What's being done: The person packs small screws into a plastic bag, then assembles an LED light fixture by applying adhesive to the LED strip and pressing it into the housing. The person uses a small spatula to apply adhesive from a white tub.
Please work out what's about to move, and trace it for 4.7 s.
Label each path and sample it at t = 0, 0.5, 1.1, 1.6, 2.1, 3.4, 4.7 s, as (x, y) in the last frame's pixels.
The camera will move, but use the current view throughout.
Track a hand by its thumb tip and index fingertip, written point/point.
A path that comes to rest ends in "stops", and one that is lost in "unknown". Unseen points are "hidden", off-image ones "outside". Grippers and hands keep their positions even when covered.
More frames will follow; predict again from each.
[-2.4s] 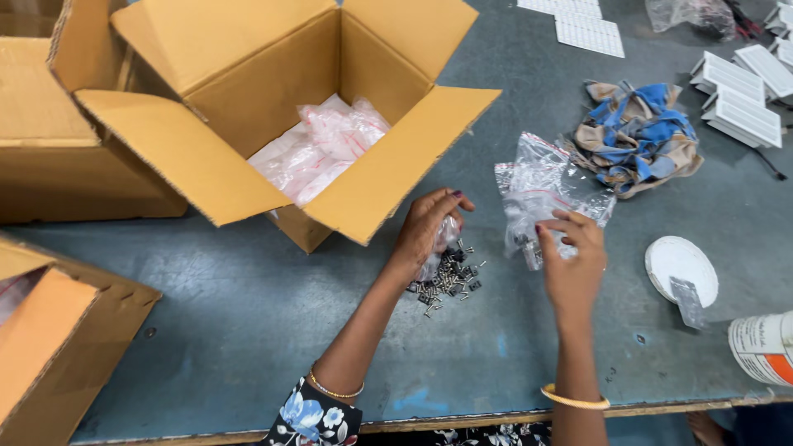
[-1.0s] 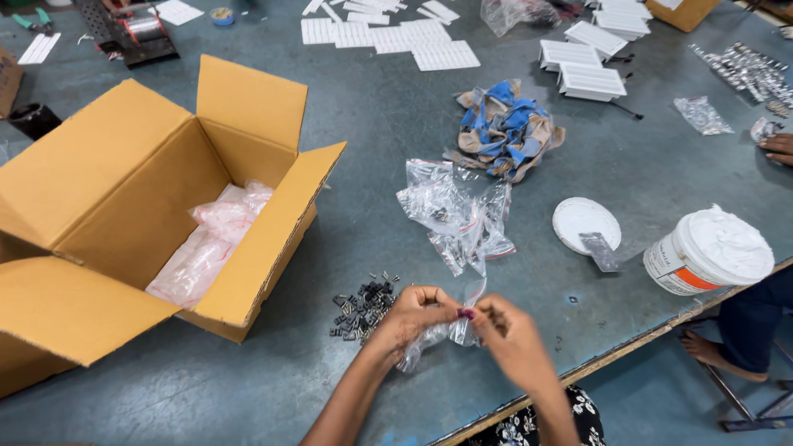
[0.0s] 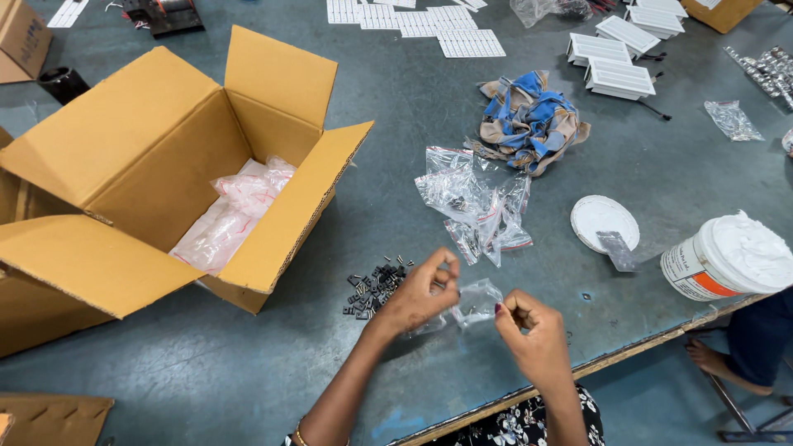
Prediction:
bunch of crumpled empty plastic bags: (428, 322) (410, 320) (356, 292) (369, 297) (366, 292) (390, 272) (436, 336)
small clear zip bag of screws: (475, 305) (466, 300) (441, 273) (431, 267) (439, 264) hidden hidden
small clear zip bag of screws: hidden hidden hidden hidden hidden (501, 216) (500, 324)
left hand: (454, 293)/(450, 282) (440, 290)/(449, 283) (379, 245)/(375, 257) (402, 268)/(392, 273) (389, 262)/(385, 268) (391, 236)/(393, 248) (471, 322)/(475, 318)
right hand: (500, 311)/(508, 326) (487, 316)/(464, 285) (473, 284)/(460, 277) (470, 267)/(454, 260) (481, 260)/(472, 257) (515, 199)/(515, 201) (497, 299)/(503, 319)

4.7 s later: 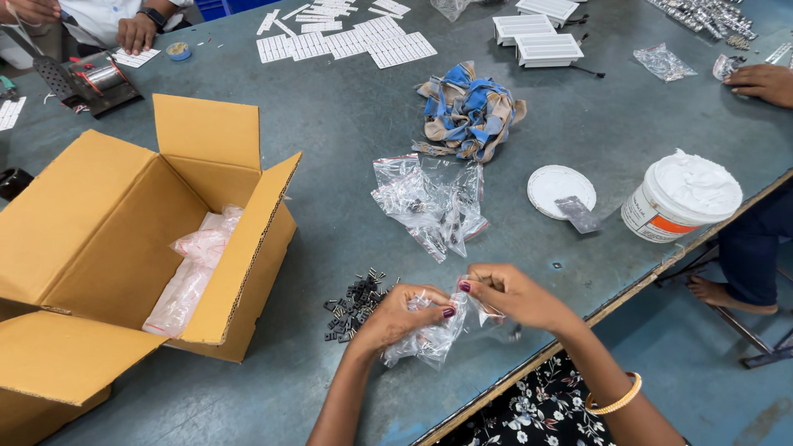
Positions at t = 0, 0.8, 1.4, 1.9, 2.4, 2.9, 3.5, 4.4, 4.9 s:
bunch of crumpled empty plastic bags: (419, 337) (431, 338) (430, 343) (425, 342) (403, 330) (416, 325) (370, 312) (336, 313) (338, 312)
small clear zip bag of screws: (477, 310) (460, 317) (466, 317) (461, 312) (446, 304) (449, 297) (425, 283) (394, 279) (400, 272)
left hand: (448, 315)/(453, 310) (462, 313)/(457, 316) (457, 318)/(450, 327) (455, 324)/(442, 331) (419, 294)/(408, 308) (428, 300)/(418, 291) (393, 282)/(391, 273) (354, 271)/(346, 286) (358, 269)/(361, 269)
right hand: (468, 286)/(480, 304) (461, 309)/(469, 314) (480, 318)/(482, 324) (462, 314)/(459, 320) (479, 316)/(483, 327) (491, 314)/(495, 322) (459, 289)/(442, 291) (418, 257)/(419, 261) (436, 246)/(430, 243)

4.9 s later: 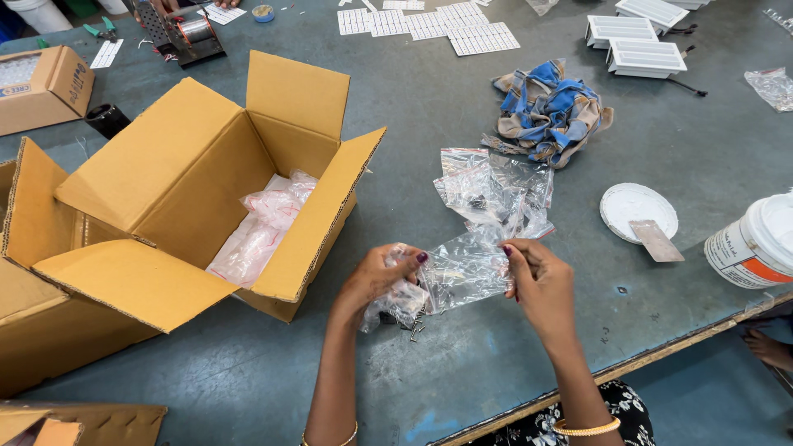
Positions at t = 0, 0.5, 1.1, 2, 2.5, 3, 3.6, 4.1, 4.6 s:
bunch of crumpled empty plastic bags: (394, 297) (425, 299) (434, 283) (454, 316) (455, 328) (456, 330) (462, 344) (447, 326) (449, 313)
small clear zip bag of screws: (465, 270) (454, 298) hidden hidden hidden hidden hidden hidden hidden
small clear zip bag of screws: hidden hidden (478, 199) (519, 257) (481, 279) (484, 285) (486, 288) (484, 293) (477, 291)
left hand: (422, 259)/(422, 259) (458, 258)/(454, 264) (431, 258)/(424, 257) (481, 278)/(484, 278) (489, 293)/(488, 296) (478, 293)/(478, 304) (494, 305)/(491, 315) (464, 286)/(461, 293) (456, 278)/(458, 273)
right hand: (509, 250)/(501, 246) (472, 279)/(471, 266) (491, 208)/(493, 201) (545, 264)/(545, 251) (498, 291)/(496, 300) (501, 294)/(495, 311) (502, 298)/(499, 317) (521, 308)/(531, 323) (528, 318)/(539, 329)

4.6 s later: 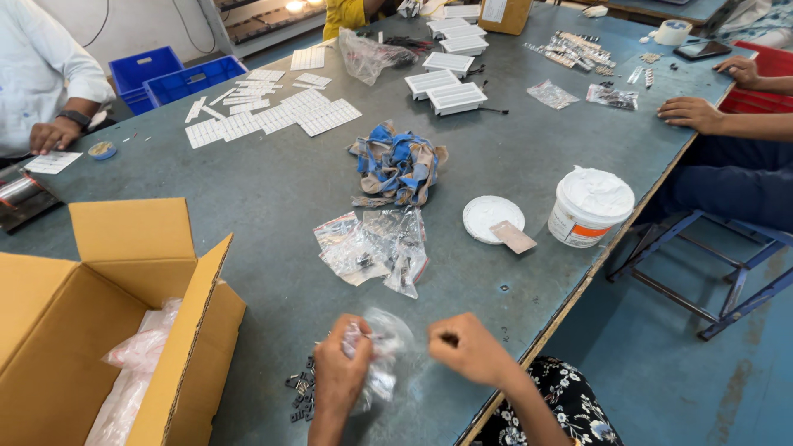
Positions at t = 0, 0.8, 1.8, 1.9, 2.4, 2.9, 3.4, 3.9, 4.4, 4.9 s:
bunch of crumpled empty plastic bags: (369, 374) (336, 374) (313, 383) (312, 381) (324, 369) (301, 343) (319, 357) (365, 375) (378, 372) (412, 382)
small clear zip bag of screws: (388, 341) (392, 321) (364, 327) (360, 330) (345, 310) hidden hidden hidden hidden hidden
small clear zip bag of screws: hidden hidden hidden hidden hidden hidden (382, 252) (418, 315) (430, 321) (423, 322)
left hand: (364, 337)/(364, 331) (337, 343)/(351, 331) (317, 343)/(315, 349) (313, 341)/(310, 346) (321, 322)/(338, 310) (289, 322)/(290, 307) (303, 327)/(320, 300) (378, 320)/(393, 316) (400, 332)/(399, 329) (430, 348)/(431, 348)
right hand: (439, 346)/(452, 352) (424, 309)/(412, 313) (394, 313)/(383, 303) (390, 310)/(381, 300) (365, 316)/(356, 309) (339, 272)/(345, 238) (402, 251)/(390, 255) (456, 303)/(442, 305) (465, 313)/(462, 316) (433, 333)/(436, 339)

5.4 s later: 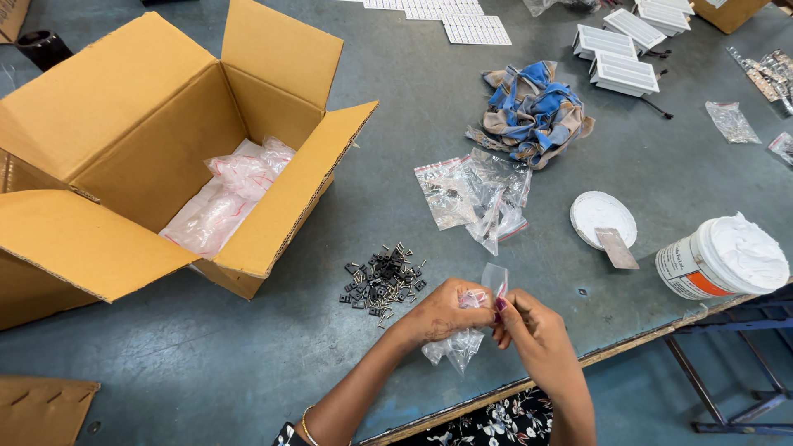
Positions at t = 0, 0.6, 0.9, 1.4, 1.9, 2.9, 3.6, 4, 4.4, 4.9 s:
bunch of crumpled empty plastic bags: (455, 339) (445, 302) (440, 309) (392, 269) (383, 279) (382, 276) (412, 271) (437, 264) (490, 255) (454, 258)
small clear zip bag of screws: (494, 291) (481, 289) (487, 283) (462, 257) (437, 246) (441, 243) hidden hidden hidden hidden
left hand: (492, 318)/(485, 323) (457, 266)/(444, 280) (460, 273)/(457, 279) (398, 216)/(398, 231) (406, 248)/(392, 260) (399, 237)/(388, 242) (410, 225)/(419, 238) (413, 220)/(450, 231) (469, 260)/(462, 230) (464, 242)/(471, 221)
right hand: (502, 305)/(493, 316) (506, 307)/(509, 325) (501, 299)/(480, 290) (498, 269)/(478, 271) (473, 238)/(464, 240) (480, 235)/(472, 229) (447, 280)/(435, 275) (431, 285)/(425, 250) (505, 269)/(504, 248) (464, 312)/(475, 268)

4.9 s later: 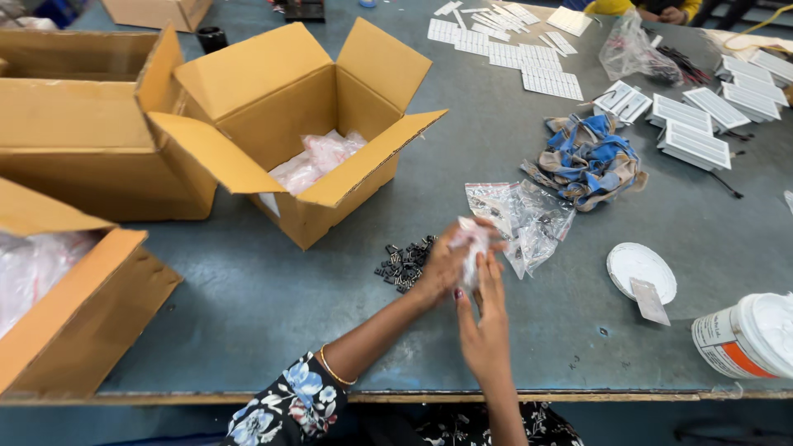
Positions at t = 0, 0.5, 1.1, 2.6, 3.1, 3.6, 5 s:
bunch of crumpled empty plastic bags: (471, 251) (327, 147) (278, 161) stops
white LED light housing with wire: (622, 103) (622, 103) (622, 103) (612, 104) (621, 86) (596, 263) (538, 321)
white LED strip: hidden hidden hidden hidden hidden (614, 307) (587, 368)
left hand: (481, 236)/(492, 221) (325, 133)/(326, 127) (437, 300)/(417, 252) unknown
right hand: (467, 294)/(485, 258) (514, 319)/(516, 302) (437, 298)/(477, 262) (573, 94)/(634, 98) (611, 61)/(608, 70) (623, 307)/(655, 250) (574, 408)/(597, 386)

